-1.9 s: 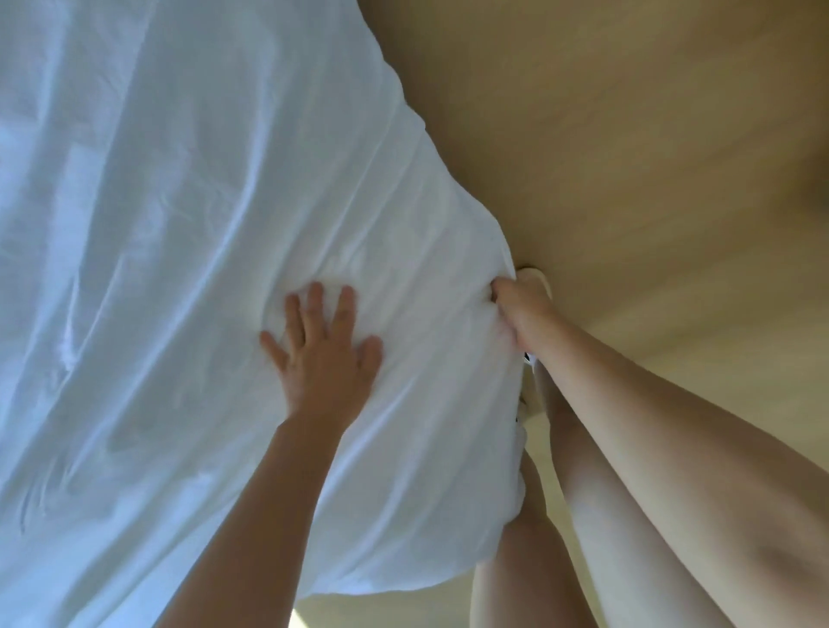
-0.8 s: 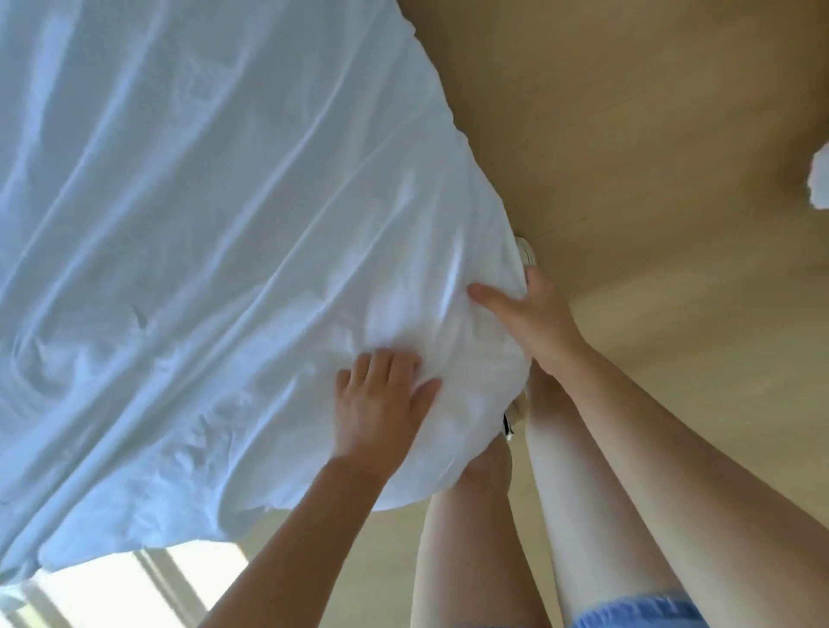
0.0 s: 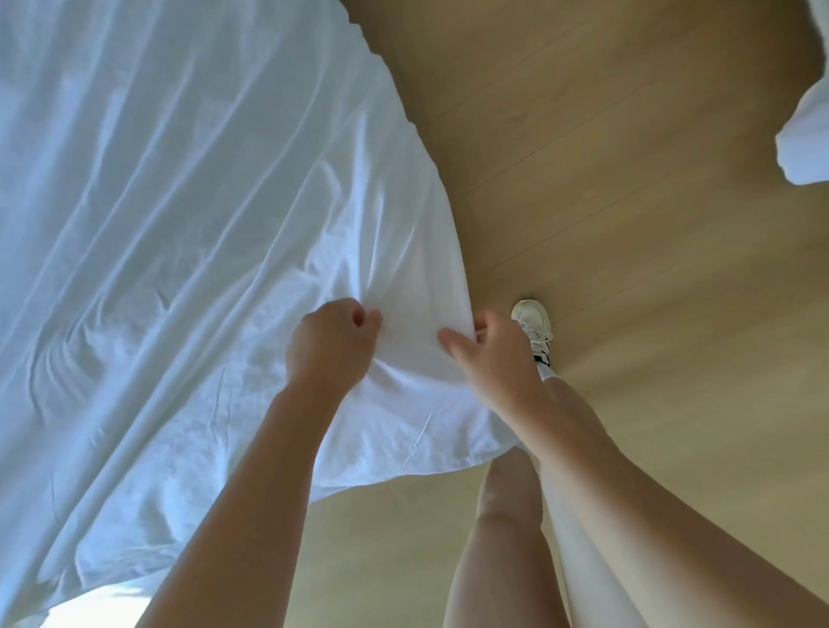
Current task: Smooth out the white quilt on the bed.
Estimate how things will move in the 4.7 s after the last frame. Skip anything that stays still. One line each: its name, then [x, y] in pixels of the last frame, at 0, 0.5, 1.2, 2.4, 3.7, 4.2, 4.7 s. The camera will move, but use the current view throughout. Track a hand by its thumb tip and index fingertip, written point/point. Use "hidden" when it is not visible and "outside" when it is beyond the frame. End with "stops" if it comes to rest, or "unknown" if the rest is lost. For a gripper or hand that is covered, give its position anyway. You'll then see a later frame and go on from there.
white quilt: [214, 259] [200, 254] [292, 288] [301, 351] [279, 403] [202, 462] [226, 469]
left hand: [370, 309]/[360, 331] [297, 316]/[291, 346] [426, 325]/[403, 328] [409, 455]/[399, 412] [385, 514]/[358, 475] [250, 545]/[299, 527] [322, 574]/[335, 571]
right hand: [439, 333]/[454, 341] [393, 323]/[386, 319] [451, 276]/[454, 295] [502, 414]/[525, 419] [482, 455]/[490, 462] [350, 515]/[348, 498] [380, 533]/[368, 532]

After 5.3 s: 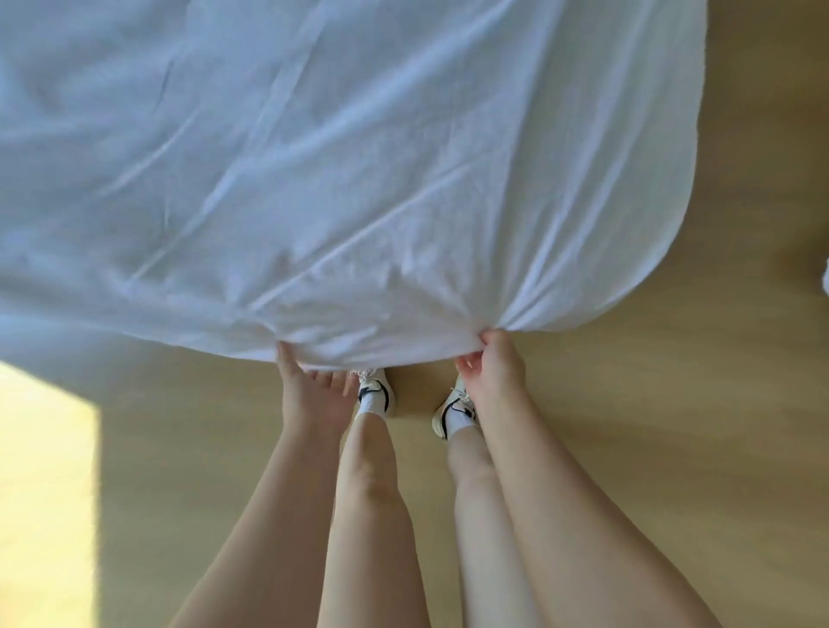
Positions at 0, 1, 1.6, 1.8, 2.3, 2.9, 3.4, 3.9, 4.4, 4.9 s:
white quilt: [350, 168] [371, 141] [90, 110] outside outside outside outside outside outside outside
left hand: [288, 329]/[328, 330] [341, 265]/[353, 295] outside outside outside outside outside outside outside outside
right hand: [473, 343]/[472, 331] [573, 272]/[603, 258] [136, 263]/[128, 206] [58, 272]/[56, 225] outside outside outside outside outside outside

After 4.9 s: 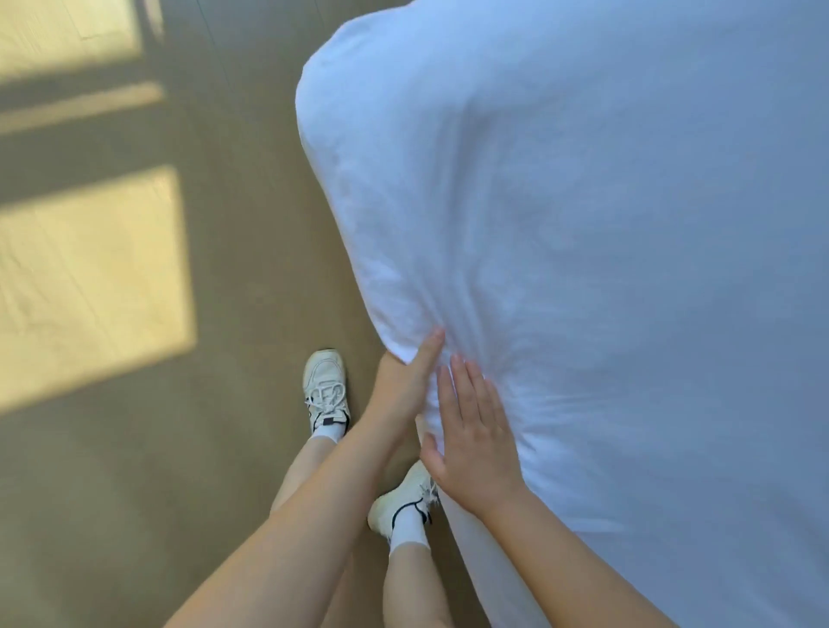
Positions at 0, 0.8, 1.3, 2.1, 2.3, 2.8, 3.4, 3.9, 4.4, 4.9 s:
white quilt: [602, 272] [620, 447] [585, 482] [657, 607] outside outside [701, 382] [813, 244] outside outside
left hand: [443, 321]/[446, 330] [464, 448]/[464, 458] [481, 507]/[465, 505] outside outside outside [729, 313]/[764, 253] [734, 7]/outside outside outside
right hand: [435, 440]/[449, 364] [460, 573]/[510, 530] outside/[516, 587] outside outside outside [755, 426]/[785, 426] outside outside outside

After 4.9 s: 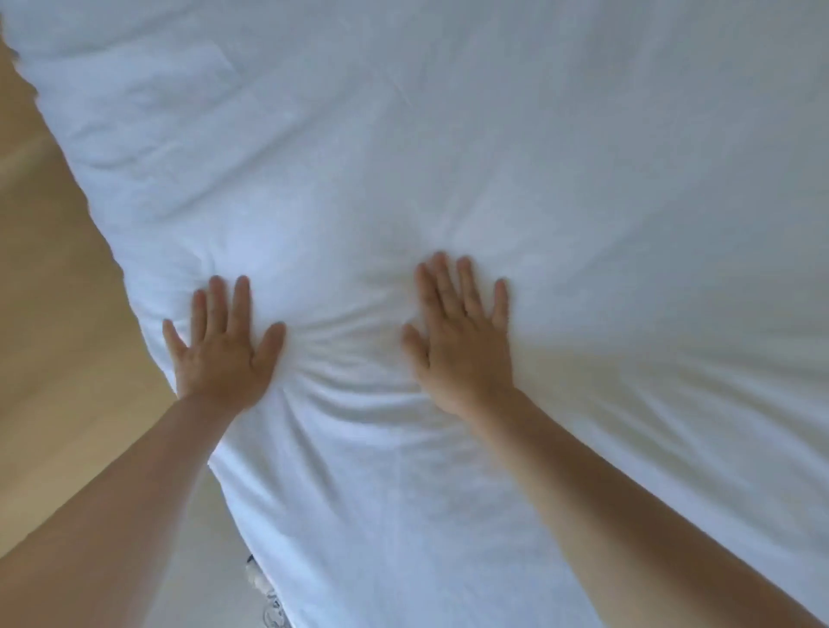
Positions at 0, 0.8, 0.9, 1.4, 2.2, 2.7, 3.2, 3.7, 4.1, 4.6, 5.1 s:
white quilt: [479, 285] [310, 112] [310, 87] outside outside outside outside outside outside outside [284, 8]
left hand: [275, 323]/[236, 280] [176, 91]/[198, 58] [209, 77]/[228, 33] outside outside outside outside outside outside outside [138, 100]/[190, 85]
right hand: [403, 328]/[417, 266] [304, 111]/[346, 92] [303, 85]/[347, 55] outside outside outside outside outside outside outside [291, 140]/[357, 171]

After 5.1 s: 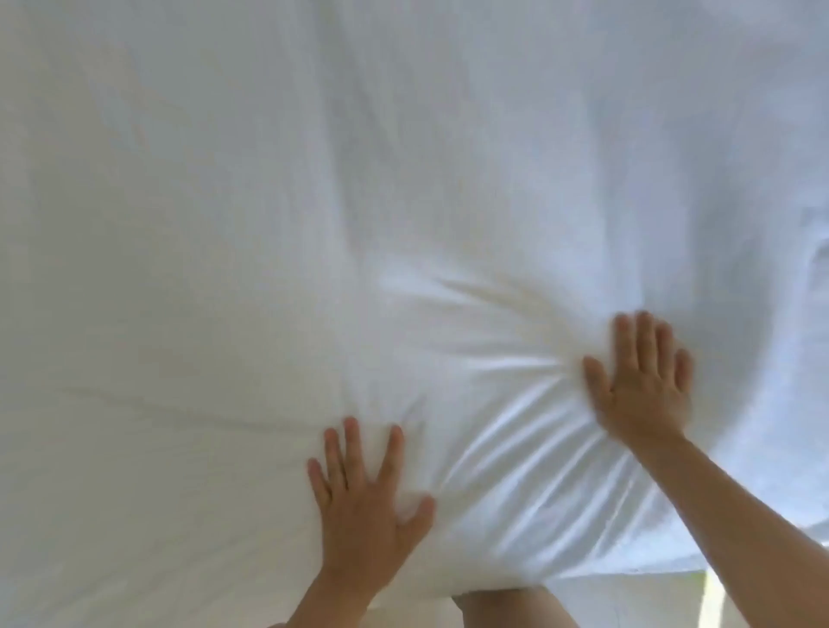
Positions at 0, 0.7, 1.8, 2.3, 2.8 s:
white quilt: [414, 291] [673, 330] outside outside outside
left hand: [432, 501]/[393, 436] [722, 513]/[675, 462] outside outside outside
right hand: [587, 360]/[617, 321] [759, 405]/[778, 357] outside outside outside

